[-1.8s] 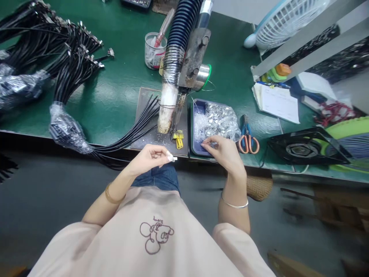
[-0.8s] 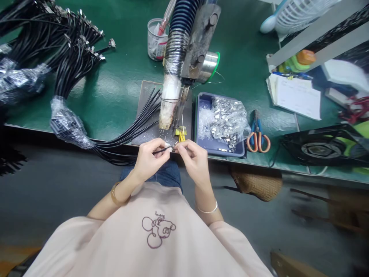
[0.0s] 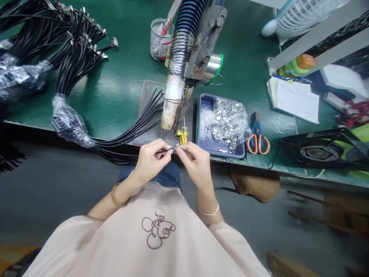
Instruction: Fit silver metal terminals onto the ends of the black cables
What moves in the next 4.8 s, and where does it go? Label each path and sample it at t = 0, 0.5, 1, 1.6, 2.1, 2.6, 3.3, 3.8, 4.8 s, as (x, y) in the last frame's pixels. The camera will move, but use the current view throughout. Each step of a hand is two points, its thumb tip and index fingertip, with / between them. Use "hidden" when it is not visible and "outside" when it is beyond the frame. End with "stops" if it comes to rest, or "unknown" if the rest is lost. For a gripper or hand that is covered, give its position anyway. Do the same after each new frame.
black cable: (161, 152) (162, 154) (161, 152) (162, 153) (161, 154) (159, 143) (161, 139) (164, 148) hidden
silver metal terminal: (175, 148) (174, 149) (175, 149) (174, 151) (178, 152) (175, 142) (175, 139) (176, 151) hidden
left hand: (168, 150)/(167, 157) (169, 150)/(169, 157) (170, 151)/(167, 156) (169, 152)/(167, 158) (172, 152)/(175, 155) (175, 144)/(173, 144) (176, 141)/(173, 140) (172, 153)/(171, 156) (156, 136)/(161, 137)
right hand: (176, 148)/(175, 155) (176, 150)/(174, 155) (179, 146)/(176, 154) (176, 148)/(176, 157) (180, 146)/(181, 154) (180, 147)/(178, 149) (178, 144)/(178, 148) (186, 151)/(187, 154) (222, 138)/(225, 141)

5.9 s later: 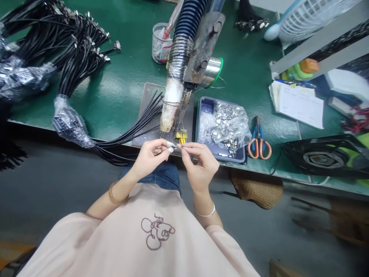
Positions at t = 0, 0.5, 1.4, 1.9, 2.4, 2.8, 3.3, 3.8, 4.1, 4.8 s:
black cable: (160, 149) (159, 152) (158, 157) (159, 156) (163, 156) (161, 157) (156, 152) (158, 151) (157, 150) (158, 146)
silver metal terminal: (179, 146) (185, 148) (173, 154) (172, 152) (175, 150) (175, 154) (172, 153) (172, 151) (172, 150) (173, 144)
left hand: (175, 151)/(173, 151) (172, 153)/(171, 153) (172, 155)/(171, 160) (170, 155)/(172, 160) (170, 153)/(173, 156) (172, 156)/(175, 158) (175, 155)/(170, 155) (174, 153)/(168, 153) (175, 151)/(168, 151) (173, 147)/(170, 149)
right hand: (183, 149)/(182, 151) (186, 151)/(183, 153) (176, 155)/(170, 157) (177, 155)/(169, 156) (178, 151)/(173, 153) (174, 152)/(174, 156) (183, 152)/(180, 152) (183, 152)/(182, 154) (182, 154)/(180, 155) (177, 150)/(175, 154)

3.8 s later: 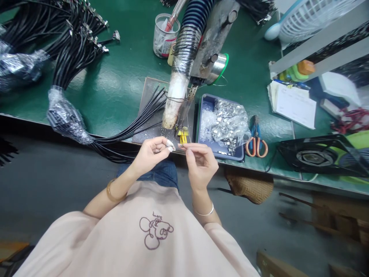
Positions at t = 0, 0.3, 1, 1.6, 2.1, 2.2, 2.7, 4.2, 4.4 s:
black cable: (160, 148) (159, 147) (160, 143) (162, 138) (161, 139) (161, 139) (161, 146) (162, 139) (162, 140)
silver metal terminal: (175, 148) (175, 148) (176, 142) (177, 136) (176, 138) (176, 138) (175, 146) (176, 138) (176, 139)
left hand: (177, 150)/(170, 150) (178, 149)/(170, 149) (176, 144)/(172, 146) (176, 139)/(174, 139) (177, 141)/(173, 142) (178, 141)/(173, 142) (176, 148)/(175, 150) (175, 141)/(174, 142) (174, 142)/(173, 144)
right hand: (186, 150)/(185, 151) (184, 152)/(183, 153) (179, 147)/(177, 151) (179, 142)/(178, 147) stops

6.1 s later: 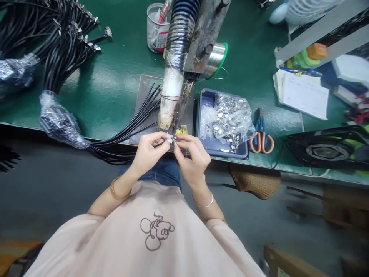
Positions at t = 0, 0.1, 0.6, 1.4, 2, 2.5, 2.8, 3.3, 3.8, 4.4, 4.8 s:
silver metal terminal: hidden hidden hidden hidden (208, 138) (205, 139) (187, 149) (178, 147) (178, 148) stops
left hand: (171, 142)/(171, 144) (171, 143)/(171, 144) (172, 142)/(171, 143) (174, 196)/(173, 199) (179, 153)/(171, 156) (176, 151)/(173, 153) (172, 150)/(168, 155) (171, 150)/(169, 157) stops
right hand: (176, 143)/(173, 148) (176, 143)/(172, 146) (176, 143)/(173, 148) (208, 137)/(208, 145) (207, 138)/(207, 141) (206, 139)/(207, 143) (190, 149)/(188, 151) (181, 149)/(178, 146) (181, 149)/(179, 145) (180, 151)/(177, 148) (179, 151)/(175, 147)

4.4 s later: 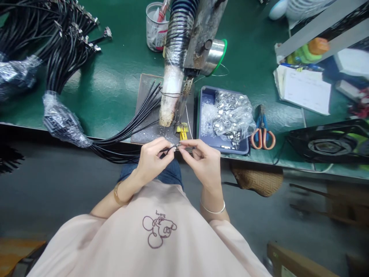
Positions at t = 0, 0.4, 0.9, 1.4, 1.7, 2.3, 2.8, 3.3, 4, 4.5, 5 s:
black cable: (164, 152) (164, 151) (163, 152) (160, 149) (159, 143) (159, 140) (158, 140) (159, 140) (161, 166) hidden hidden
black cable: hidden hidden hidden hidden hidden hidden hidden hidden hidden (154, 155) (157, 162)
silver metal terminal: (178, 146) (177, 147) (181, 144) (175, 143) (176, 140) (175, 137) (174, 137) (175, 138) (172, 167) hidden hidden
left hand: (172, 147)/(171, 155) (171, 147)/(171, 155) (172, 150)/(170, 157) (172, 146)/(174, 146) (174, 142)/(172, 144) (173, 139)/(171, 141) (172, 140)/(171, 142) (171, 140)/(172, 141) (170, 168)/(167, 174) (172, 157)/(165, 158) (170, 167)/(170, 168)
right hand: (181, 148)/(178, 145) (180, 148)/(176, 144) (184, 145)/(179, 141) (201, 143)/(201, 138) (182, 145)/(179, 147) (178, 142)/(177, 146) (178, 144)/(177, 148) (179, 144)/(179, 149) (244, 146)/(244, 150) (225, 136)/(227, 140) (226, 136)/(229, 141)

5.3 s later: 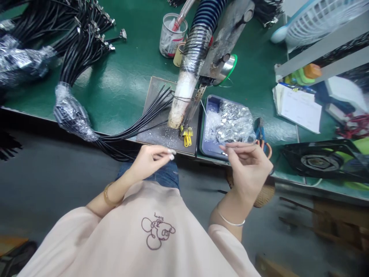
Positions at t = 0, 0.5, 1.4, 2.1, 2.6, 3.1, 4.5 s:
black cable: (160, 156) (169, 161) (166, 147) (168, 153) (165, 148) stops
silver metal terminal: (222, 147) (209, 145) (190, 142) (181, 147) (182, 145) (185, 145) (189, 142)
left hand: (170, 154)/(174, 154) (177, 165)/(181, 169) (184, 148)/(178, 152) (178, 149)/(178, 155) (185, 150)/(179, 151) (183, 148)/(179, 148) (180, 150)/(178, 151)
right hand: (225, 146)/(230, 153) (216, 147)/(218, 151) (192, 147)/(189, 149) (184, 150)/(178, 151) (188, 147)/(184, 147) (189, 149)/(187, 149) (191, 150)/(188, 150)

